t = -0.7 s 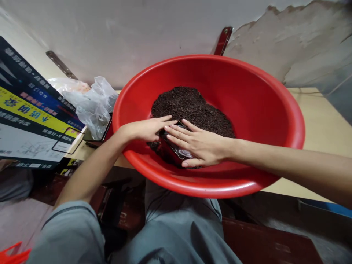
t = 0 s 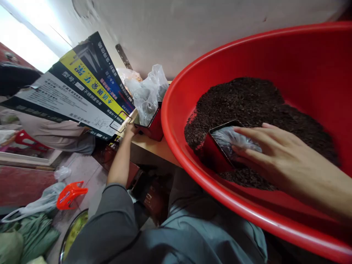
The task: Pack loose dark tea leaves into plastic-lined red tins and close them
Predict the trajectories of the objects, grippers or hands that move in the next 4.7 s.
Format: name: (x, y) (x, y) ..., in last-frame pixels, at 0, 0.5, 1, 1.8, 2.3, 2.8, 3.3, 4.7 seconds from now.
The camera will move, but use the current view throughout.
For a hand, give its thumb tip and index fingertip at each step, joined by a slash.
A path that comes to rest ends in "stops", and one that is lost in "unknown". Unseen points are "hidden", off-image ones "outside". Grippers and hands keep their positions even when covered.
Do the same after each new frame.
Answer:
red tea tin: (223, 150) (223, 150) (223, 150) (223, 145) (228, 145) (232, 147) (233, 151) (243, 149)
black tin lid: hidden hidden (187, 120) (227, 130) (233, 134) (233, 135) (232, 142) (237, 138)
left hand: (142, 127)/(138, 124) (141, 122)/(133, 125) (169, 110)/(163, 107) (235, 125)/(232, 117) (246, 120)/(242, 123) (250, 120)/(235, 126) (245, 128)/(243, 125) (228, 160)/(258, 122)

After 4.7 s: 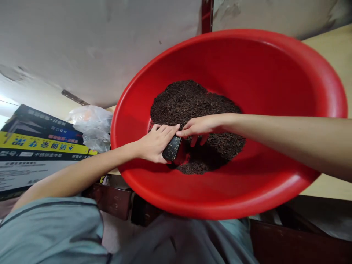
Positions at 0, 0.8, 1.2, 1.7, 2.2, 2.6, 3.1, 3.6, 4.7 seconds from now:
red tea tin: (179, 153) (181, 150) (181, 150) (177, 156) (171, 154) (172, 155) (156, 134) (158, 138) (167, 139)
black tin lid: (171, 147) (169, 150) (171, 146) (170, 145) (166, 143) (168, 143) (134, 135) (123, 147) (124, 153)
left hand: (173, 166)/(180, 127) (159, 169)/(183, 132) (170, 168)/(181, 124) (167, 165)/(172, 123) (160, 154)/(164, 125) (164, 158)/(173, 126) (145, 160)/(118, 109) (138, 183)/(108, 106) (145, 189)/(106, 107)
right hand: (170, 140)/(180, 142) (197, 164)/(186, 149) (199, 165)/(186, 149) (190, 165)/(183, 133) (175, 155)/(175, 127) (172, 157)/(175, 121) (169, 157)/(154, 109) (179, 151)/(159, 107) (180, 151)/(158, 110)

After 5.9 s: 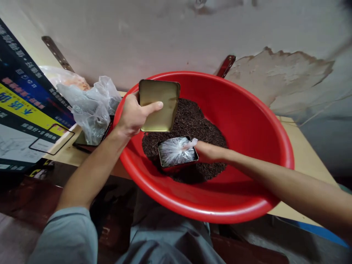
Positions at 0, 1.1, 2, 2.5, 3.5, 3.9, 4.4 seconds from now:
red tea tin: (179, 159) (189, 161) stops
black tin lid: (159, 106) (214, 98) (234, 82) (215, 104) (213, 113) (212, 113) (177, 140)
clear plastic liner bag: (177, 150) (193, 155) (191, 153) (189, 151) (181, 155) (173, 149) (167, 152)
left hand: (165, 99)/(157, 94) (214, 94)/(202, 79) (188, 150)/(184, 148) (185, 147)/(183, 147) (182, 143)/(187, 148) (195, 166)/(190, 155) (184, 171)/(186, 168)
right hand: (185, 162)/(179, 148) (245, 96)/(219, 96) (265, 71)/(212, 89) (227, 99)/(203, 115) (224, 113)/(201, 114) (225, 114)/(202, 108) (189, 160)/(178, 132)

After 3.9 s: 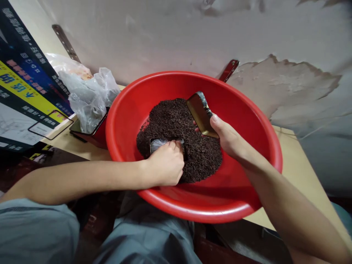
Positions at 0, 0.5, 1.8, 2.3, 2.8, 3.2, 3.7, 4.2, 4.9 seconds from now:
red tea tin: (166, 151) (166, 151) (166, 154) (316, 100) (305, 122) (281, 124) (277, 112) (279, 109) hidden
black tin lid: (202, 114) (168, 137) (168, 139) outside (339, 108) (297, 113) (292, 101) (298, 97) hidden
left hand: (182, 165)/(180, 154) (171, 168)/(174, 166) (155, 153)/(161, 127) unknown
right hand: (213, 116)/(194, 109) (176, 158)/(168, 130) (172, 159)/(173, 126) (344, 108)/outside (320, 113)/outside (293, 119)/(325, 113) (252, 117)/(279, 120) (292, 92)/(311, 80) (96, 128)/(91, 118)

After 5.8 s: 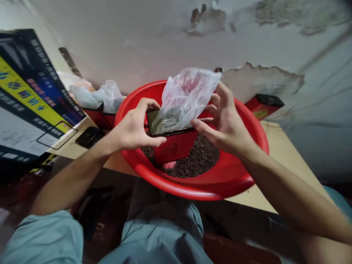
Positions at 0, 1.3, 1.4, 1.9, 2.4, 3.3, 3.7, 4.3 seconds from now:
red tea tin: (173, 138) (170, 158) (170, 158) (170, 154) (170, 153) (168, 150) (170, 148) (170, 147)
clear plastic liner bag: (183, 101) (178, 140) (176, 140) (171, 145) (171, 145) (170, 143) stops
left hand: (165, 138)/(162, 107) (162, 134)/(162, 131) (155, 138)/(162, 130) (155, 153)/(167, 137) (153, 153)/(164, 137) (142, 148)/(147, 145) (151, 145)/(154, 141) (152, 135)/(155, 129)
right hand: (190, 123)/(209, 72) (186, 139)/(185, 139) (191, 144)/(186, 139) (183, 155)/(172, 140) (185, 161)/(170, 138) (174, 156)/(174, 128) (174, 157)/(171, 137) (170, 159)/(168, 136)

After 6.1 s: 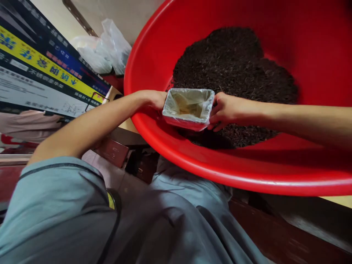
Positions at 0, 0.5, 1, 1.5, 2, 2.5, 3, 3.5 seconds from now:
handful of dark tea leaves: hidden hidden hidden hidden (218, 81) (219, 71) (220, 32) (189, 83)
right hand: (195, 122)/(196, 114) (219, 90)/(219, 76) (197, 130)/(193, 134) (264, 37)/(280, 19) (216, 98)/(223, 63) (224, 79)/(219, 64) (222, 52)/(221, 33) (192, 98)/(184, 83)

